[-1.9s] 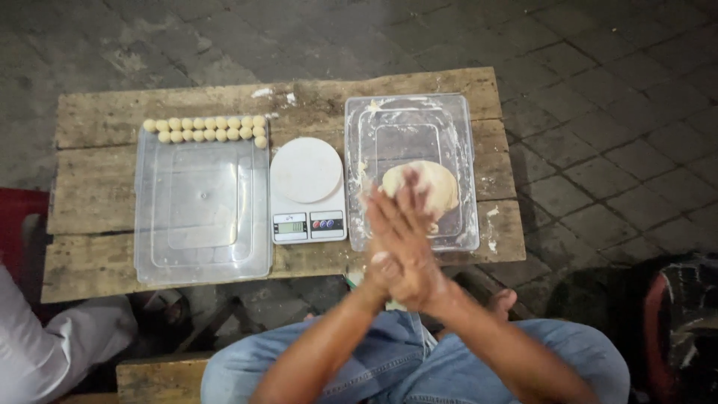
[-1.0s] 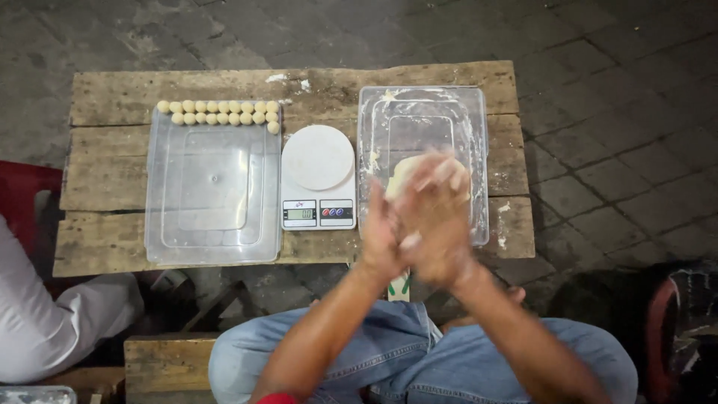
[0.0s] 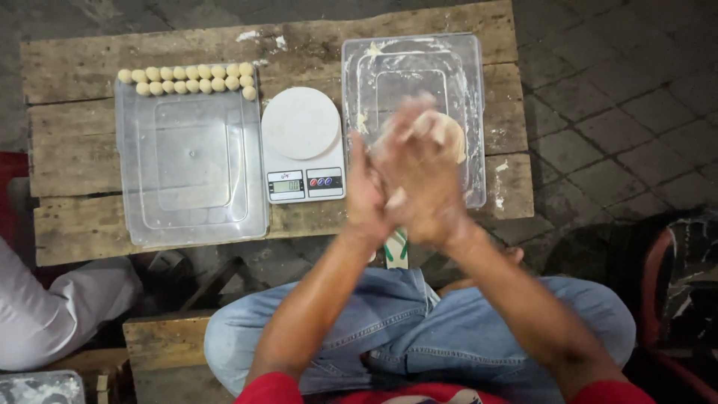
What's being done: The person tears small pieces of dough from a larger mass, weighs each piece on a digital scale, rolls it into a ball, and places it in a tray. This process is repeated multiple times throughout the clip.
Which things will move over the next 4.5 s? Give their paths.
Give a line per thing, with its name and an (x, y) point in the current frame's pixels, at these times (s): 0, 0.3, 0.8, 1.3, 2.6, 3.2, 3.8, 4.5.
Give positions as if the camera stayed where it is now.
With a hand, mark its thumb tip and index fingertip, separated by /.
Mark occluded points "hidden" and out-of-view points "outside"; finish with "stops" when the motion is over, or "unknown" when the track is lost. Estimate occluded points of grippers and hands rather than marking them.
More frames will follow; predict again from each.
small dough ball: hidden hidden (395, 183) hidden (124, 85) (131, 86) stops
left hand: (362, 127)/(416, 115) (370, 137)/(420, 116) (375, 140)/(418, 139) (283, 122)/(283, 131) (127, 100)/(120, 85) (124, 107)/(87, 83) (409, 219)/(414, 201) (418, 211)/(413, 209)
right hand: (384, 194)/(373, 140) (385, 197)/(377, 137) (478, 152)/(455, 96) (442, 160)/(442, 146) (440, 185)/(440, 169) (476, 160)/(479, 150) (428, 188)/(443, 179) (454, 179)/(457, 165)

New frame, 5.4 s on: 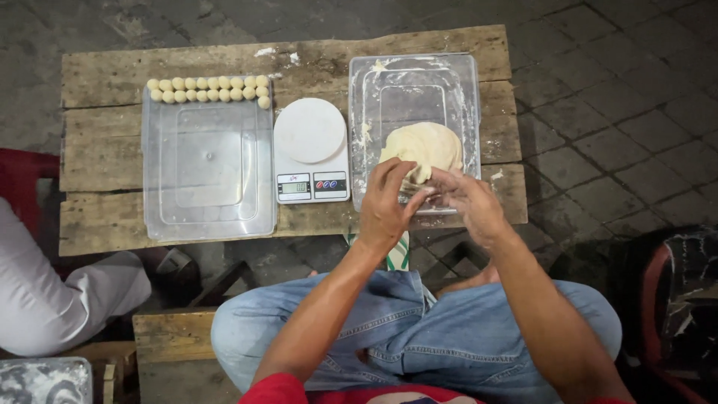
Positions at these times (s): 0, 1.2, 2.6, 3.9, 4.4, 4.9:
small dough piece: (421, 174) (316, 135) stops
left hand: (427, 187)/(413, 163) (311, 139)/(308, 136) (496, 390)/(519, 255) (419, 192)/(414, 178) (414, 183)/(412, 170) (325, 138)/(321, 134)
right hand: (456, 171)/(434, 171) (448, 172)/(450, 166) (429, 194)/(438, 186) (456, 169)/(457, 166) (442, 165)/(423, 176) (446, 163)/(438, 171)

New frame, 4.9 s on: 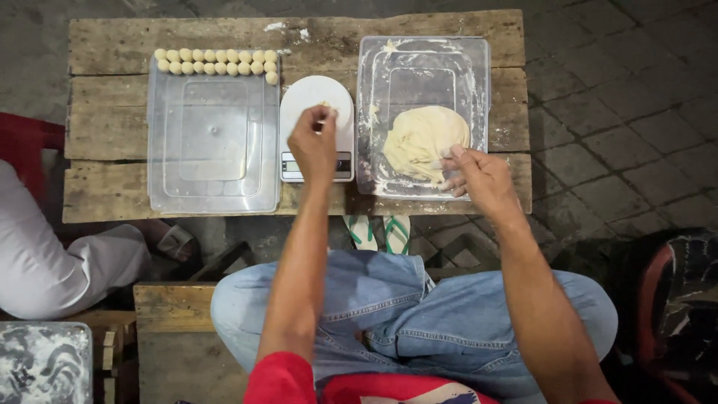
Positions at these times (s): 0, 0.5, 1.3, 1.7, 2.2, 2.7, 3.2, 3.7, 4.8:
small dough piece: (324, 108) (321, 110) (320, 111) (317, 110) (317, 110) (326, 111) (414, 144) (442, 151) (429, 155)
left hand: (334, 117)/(330, 113) (325, 128)/(313, 106) (314, 114)/(311, 107) (269, 91)/(259, 76) (284, 89)/(278, 90) (319, 121)/(315, 112) (407, 145)/(412, 130) (437, 161)/(442, 137) (422, 128)/(442, 121)
right hand: (455, 147)/(446, 157) (456, 149)/(455, 148) (462, 146)/(463, 146) (469, 139)/(470, 139) (465, 141)/(471, 141) (454, 147)/(458, 147) (432, 157)/(443, 130) (444, 149)/(450, 139) (420, 182)/(442, 150)

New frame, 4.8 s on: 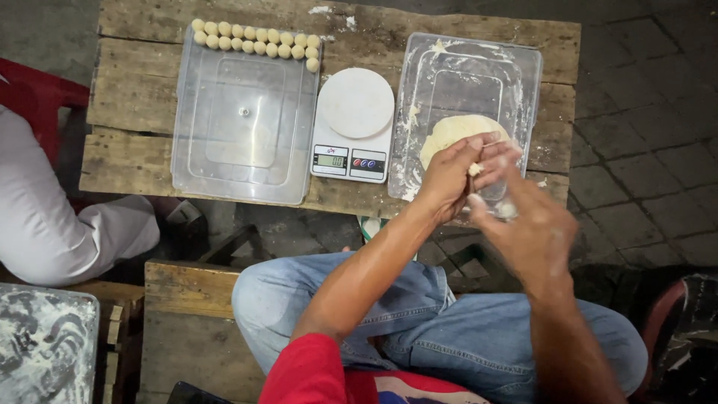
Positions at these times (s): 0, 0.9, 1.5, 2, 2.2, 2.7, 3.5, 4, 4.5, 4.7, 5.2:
small dough piece: (475, 169) hidden hidden hidden hidden hidden (427, 218) (341, 184) (182, 40) (177, 33) (190, 32)
left hand: (477, 142)/(497, 136) (515, 170)/(526, 207) (508, 163)/(554, 147) (450, 178)/(518, 173) (466, 223)/(475, 185) (399, 169)/(468, 153) (406, 172)/(446, 172) (360, 195)/(356, 183) (179, 50)/(182, 32) (173, 41)/(180, 23) (186, 44)/(179, 16)
right hand: (469, 199)/(499, 169) (508, 203)/(543, 125) (492, 243)/(512, 174) (486, 254)/(480, 200) (471, 238)/(465, 190) (416, 249)/(401, 210) (458, 218)/(447, 172) (536, 176)/(510, 148) (517, 172)/(501, 157) (504, 174)/(494, 156) (503, 165)/(492, 150)

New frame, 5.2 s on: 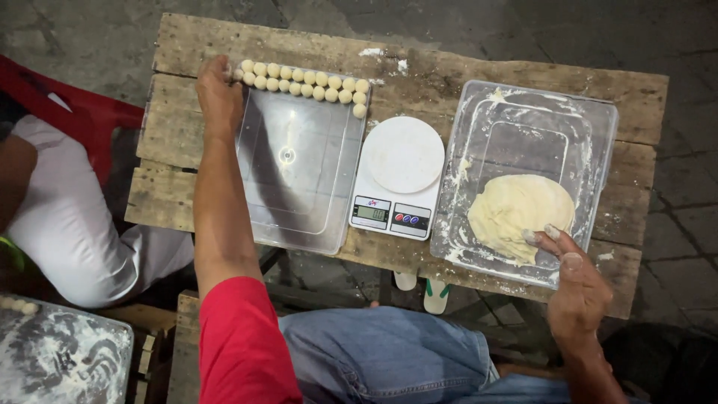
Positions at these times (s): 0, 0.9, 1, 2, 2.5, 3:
left hand: (232, 86)/(228, 59) (477, 254)/(490, 247) (497, 275)/(505, 264) (488, 272)/(488, 273) stops
right hand: (570, 256)/(555, 232) (562, 240)/(573, 231) (554, 246)/(567, 233) (491, 240)/(529, 199) (488, 201)/(520, 153) (501, 248)/(513, 206)

